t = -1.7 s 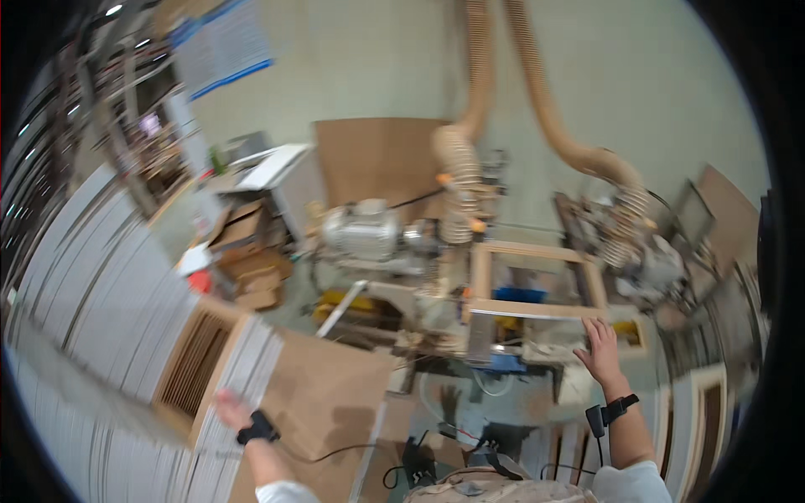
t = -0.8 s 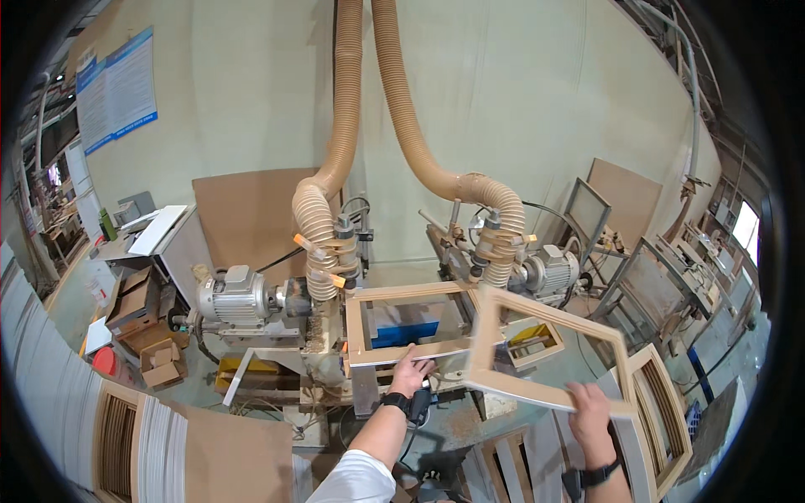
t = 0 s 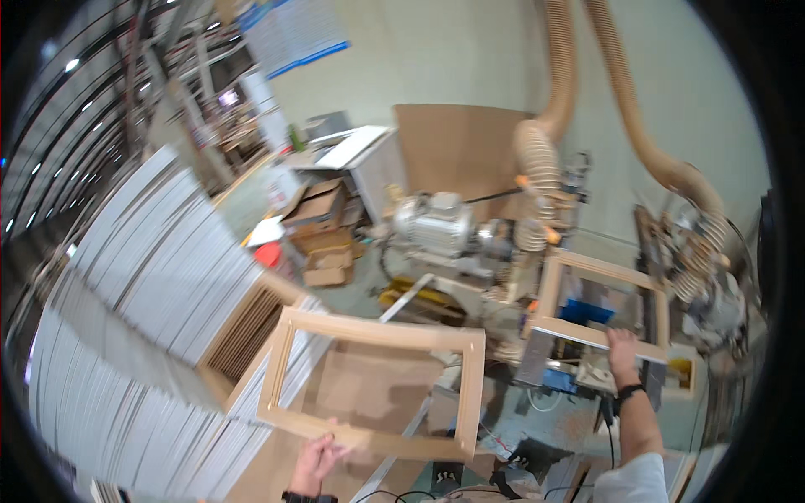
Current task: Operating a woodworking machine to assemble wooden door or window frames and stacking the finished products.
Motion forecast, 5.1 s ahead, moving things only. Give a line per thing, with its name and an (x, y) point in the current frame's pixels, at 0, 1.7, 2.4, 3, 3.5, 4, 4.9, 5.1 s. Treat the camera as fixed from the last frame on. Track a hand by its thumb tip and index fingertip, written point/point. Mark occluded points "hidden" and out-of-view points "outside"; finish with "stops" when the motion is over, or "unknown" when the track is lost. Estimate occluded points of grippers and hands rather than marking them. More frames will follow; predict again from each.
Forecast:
rectangular wooden frame: (371, 384) (246, 333) (246, 333) hidden hidden hidden hidden hidden
rectangular wooden frame: (601, 306) (591, 341) (327, 358) (251, 327) (251, 327) (251, 327) hidden hidden
rectangular wooden frame: hidden (660, 360) (602, 305) (608, 309) (608, 309) (582, 347) (253, 344) (243, 348)
rectangular wooden frame: hidden hidden hidden hidden hidden (636, 344) (606, 305) (603, 306)
left hand: (330, 438)/(333, 422) (577, 382)/(580, 378) (316, 421)/(319, 409) (255, 362)/(265, 365) (567, 361)/(572, 373) (562, 383)/(566, 378) (273, 367)/(276, 360) (270, 359)/(272, 356)
right hand: (610, 341)/(608, 334) (655, 398)/(654, 384) (606, 340)/(603, 328) (681, 446)/(702, 422) unknown

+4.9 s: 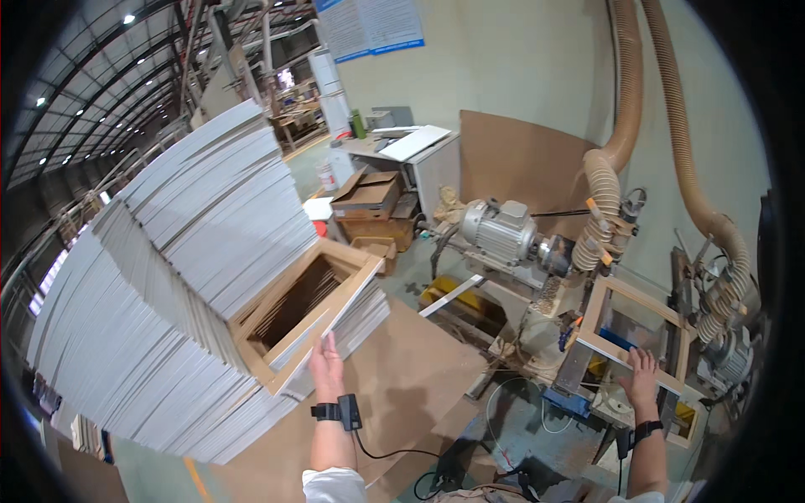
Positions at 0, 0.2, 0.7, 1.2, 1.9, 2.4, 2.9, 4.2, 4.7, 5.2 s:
rectangular wooden frame: (306, 312) (289, 315) (335, 286) (332, 325) (294, 294) (294, 294) (294, 294) hidden hidden hidden
rectangular wooden frame: (638, 332) (634, 332) (634, 332) (634, 332) (634, 332) (634, 332) (627, 357) (304, 288) stops
rectangular wooden frame: hidden hidden hidden hidden hidden hidden (680, 364) (641, 334) (641, 334) (629, 351)
left hand: (323, 338)/(326, 332) (317, 330)/(319, 328) (349, 333)/(340, 321) (340, 362)/(345, 358) (292, 336)/(300, 337) (529, 356)/(535, 368) (609, 395)/(613, 392) (296, 322)/(307, 326) (583, 387)/(586, 394) (604, 378)/(607, 376)
right hand: (627, 384)/(639, 352) (642, 419)/(656, 391) unknown

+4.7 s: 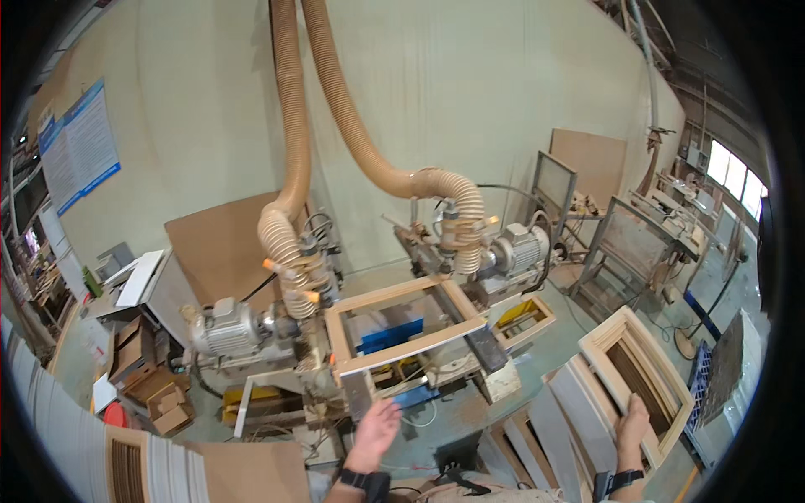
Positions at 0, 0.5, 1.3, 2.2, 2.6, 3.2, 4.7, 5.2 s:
rectangular wooden frame: (402, 322) (392, 347) (169, 478) (126, 486) (126, 486) (126, 486) hidden hidden
rectangular wooden frame: (636, 381) (461, 335) (391, 324) (394, 323) (398, 323) (333, 449) (124, 473) (124, 473)
rectangular wooden frame: hidden (634, 369) hidden (631, 379) (581, 328) (401, 329) (402, 323) (393, 360)
rectangular wooden frame: hidden hidden hidden hidden hidden (617, 376) (602, 388) (437, 327)
left hand: (379, 402)/(389, 403) (394, 380)/(396, 375) outside (262, 455)/(272, 458) (389, 348)/(396, 350) outside/(327, 499) (392, 378)/(405, 379) (394, 395)/(398, 388)
right hand: (631, 414)/(633, 398) (498, 363)/(483, 353) (427, 338)/(417, 332) (619, 403)/(625, 399) (600, 373)/(598, 360) (424, 358)/(412, 351) (607, 425)/(607, 405) (470, 355)/(455, 345)

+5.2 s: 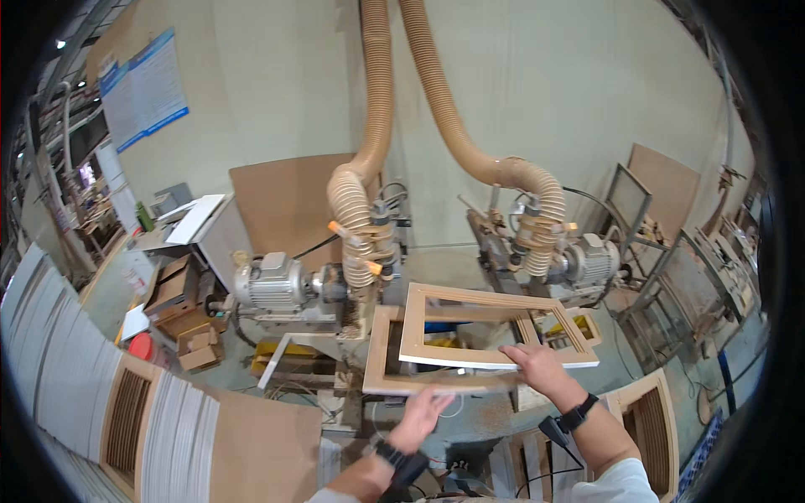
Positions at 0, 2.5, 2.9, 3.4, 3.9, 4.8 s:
rectangular wooden frame: (440, 352) (119, 430) (119, 430) hidden hidden hidden
rectangular wooden frame: (496, 328) (390, 419) (218, 434) (120, 426) stops
rectangular wooden frame: (645, 434) (456, 326) (450, 309) (453, 308) (453, 308) (390, 429)
rectangular wooden frame: hidden (632, 423) (632, 423) (632, 423) (641, 446) (458, 322)
left hand: (430, 388)/(435, 380) (368, 469)/(373, 456) (226, 496)/(220, 479) (144, 460)/(147, 461) (311, 420)/(319, 426) (358, 478)/(364, 470)
right hand: (520, 365)/(508, 351) (476, 357)/(467, 347) (472, 336)/(465, 328) (514, 386)/(512, 354) (605, 484)/(627, 466) (474, 355)/(465, 346)

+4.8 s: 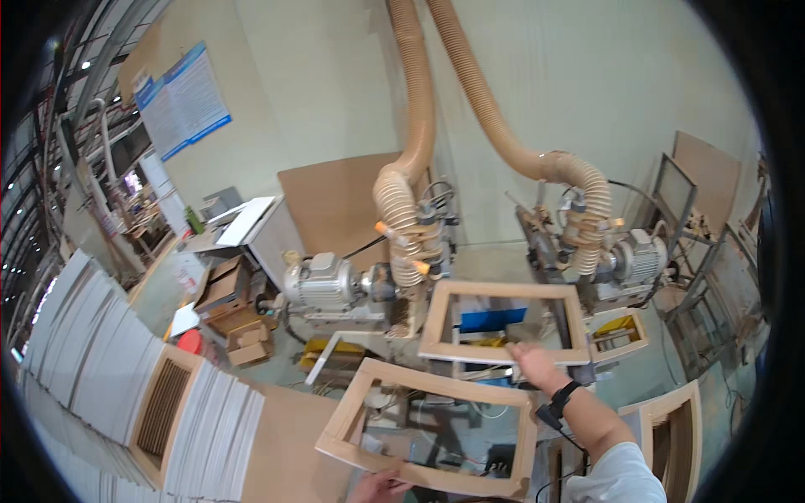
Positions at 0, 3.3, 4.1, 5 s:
rectangular wooden frame: (506, 323) (157, 406) stops
rectangular wooden frame: (670, 443) (670, 443) (490, 347) (194, 409)
rectangular wooden frame: hidden (670, 434) (571, 347) (498, 310)
left hand: (392, 473)/(400, 466) (180, 435)/(197, 433) (488, 398)/(493, 386) (219, 462)/(213, 448)
right hand: (521, 358)/(513, 348) (645, 470)/(654, 463) (581, 389)/(566, 371) (499, 349)/(486, 328)

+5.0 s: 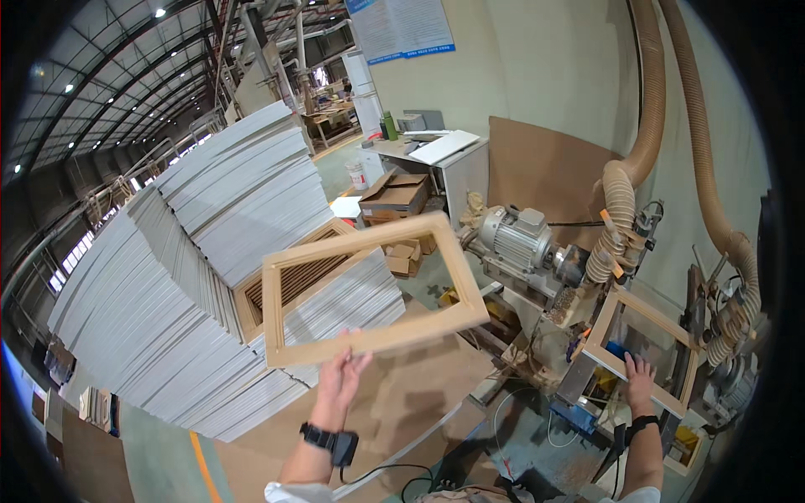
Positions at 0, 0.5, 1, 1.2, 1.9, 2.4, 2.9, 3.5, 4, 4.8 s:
rectangular wooden frame: (371, 292) (312, 270) (312, 270) (312, 270) (312, 270) (312, 270) hidden hidden hidden hidden
rectangular wooden frame: (644, 348) (649, 353) (649, 353) (649, 353) (540, 417) (411, 333) (308, 280) (295, 267) stops
rectangular wooden frame: hidden hidden hidden hidden (652, 360) (644, 348) (645, 348) (645, 348) (639, 364) (397, 313)
rectangular wooden frame: hidden hidden hidden hidden hidden hidden hidden hidden (697, 406) (641, 348)
left hand: (346, 350)/(346, 334) (298, 305)/(307, 310) (511, 369)/(519, 376) (620, 387)/(617, 397) (478, 439)/(487, 438) (365, 393)/(366, 375) (304, 305)/(309, 304) (532, 364)/(537, 377) (613, 390)/(617, 392) (369, 370)/(373, 356)
right hand: (626, 383)/(630, 357) outside/(669, 491) unknown

